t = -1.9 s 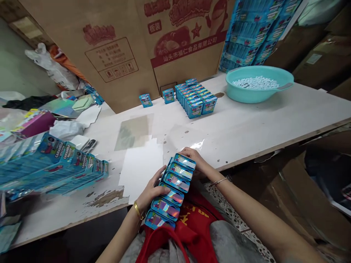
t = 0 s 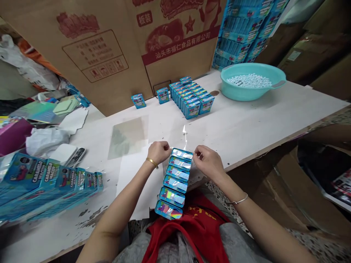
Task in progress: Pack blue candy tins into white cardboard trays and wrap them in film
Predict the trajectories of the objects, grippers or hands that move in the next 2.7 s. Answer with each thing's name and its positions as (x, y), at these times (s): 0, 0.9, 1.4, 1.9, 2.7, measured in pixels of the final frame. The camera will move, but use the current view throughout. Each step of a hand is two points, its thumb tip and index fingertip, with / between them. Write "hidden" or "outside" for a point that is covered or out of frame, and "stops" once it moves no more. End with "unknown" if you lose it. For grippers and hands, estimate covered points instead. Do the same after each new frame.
tray filled with blue candy tins: (174, 184) (183, 186) (174, 186) (168, 197) (184, 171)
clear plastic film sleeve: (185, 137) (181, 138) (174, 167) (167, 193) (183, 170)
left hand: (169, 149)/(168, 152) (166, 167)/(165, 169) (161, 196)/(158, 201) (174, 244)/(166, 246) (157, 164)/(157, 165)
right hand: (195, 154)/(196, 157) (191, 172)/(197, 176) (193, 195)/(195, 201) (200, 220)/(207, 228) (211, 170)/(213, 178)

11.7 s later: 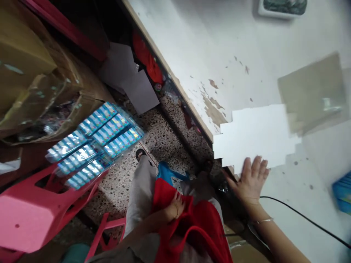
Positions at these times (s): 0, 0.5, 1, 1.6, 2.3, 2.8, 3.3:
white and blue foldable cardboard tray: (255, 137) (255, 137) (259, 141) (288, 192) (307, 210) (305, 209) (304, 207)
right hand: (226, 171)/(248, 157) (222, 164)/(242, 145) (242, 177)/(255, 157) (274, 210)/(281, 196) (287, 231)/(299, 218) unknown

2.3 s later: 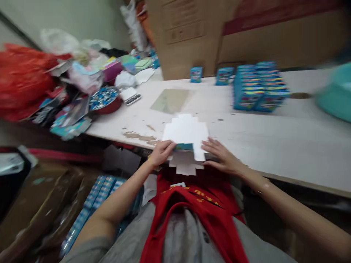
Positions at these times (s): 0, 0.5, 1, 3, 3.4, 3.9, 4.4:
white and blue foldable cardboard tray: (186, 140) (192, 140) (198, 140) (213, 116) (214, 119) (211, 119) (209, 117)
left hand: (180, 145)/(177, 153) (191, 167)/(196, 165) (189, 171)/(194, 158) (206, 128)/(207, 132) (202, 131)/(202, 118) (200, 136)/(196, 122) (202, 137)/(204, 138)

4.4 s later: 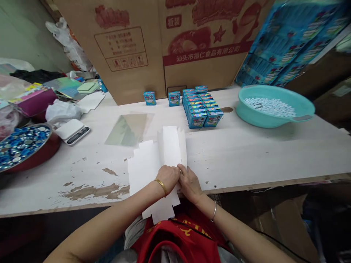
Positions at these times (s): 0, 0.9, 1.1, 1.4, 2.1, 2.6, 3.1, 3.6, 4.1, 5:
white and blue foldable cardboard tray: (173, 149) (171, 149) (170, 149) (167, 150) (175, 164) (175, 162) (176, 162) (181, 156) (178, 155) (179, 158)
left hand: (173, 175)/(175, 174) (171, 174)/(175, 173) (170, 174)/(174, 174) (172, 177)/(175, 176) (170, 153)/(174, 149) (171, 151)/(172, 151) (170, 149)/(173, 150) (172, 164)/(172, 163) (170, 165)/(172, 161) (171, 166)/(171, 167)
right hand: (181, 175)/(174, 170) (183, 164)/(179, 152) (184, 164)/(179, 152) (182, 165)/(178, 152) (189, 165)/(181, 156) (191, 156)/(188, 155) (190, 152)/(186, 152) (187, 151)/(184, 143) (187, 163)/(184, 159) (186, 167)/(191, 168)

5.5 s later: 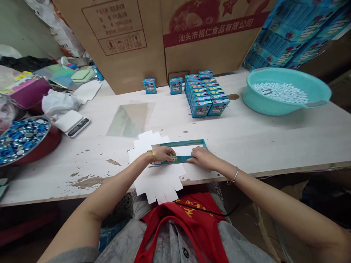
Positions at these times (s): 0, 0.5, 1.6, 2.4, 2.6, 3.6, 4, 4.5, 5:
white and blue foldable cardboard tray: (181, 152) (183, 150) (184, 156) (183, 151) (182, 150) (198, 144) (199, 140) (198, 146) (198, 142)
bunch of three blue candy tins: (201, 107) (201, 107) (201, 107) (201, 107) (201, 107) (201, 107) (200, 102) (207, 126) (204, 119)
left hand: (172, 160)/(175, 158) (185, 163)/(186, 160) (184, 176)/(180, 178) (184, 169)/(183, 165) (183, 176)/(181, 174) (203, 113)/(202, 90) (197, 110)/(202, 87) (202, 135)/(212, 111) (203, 94)/(201, 71)
right hand: (188, 160)/(193, 160) (194, 157)/(190, 151) (198, 190)/(189, 174) (188, 176)/(186, 173) (187, 174)/(186, 176) (209, 151)/(207, 139) (209, 147)/(208, 135) (209, 147)/(208, 135) (210, 144)/(206, 136)

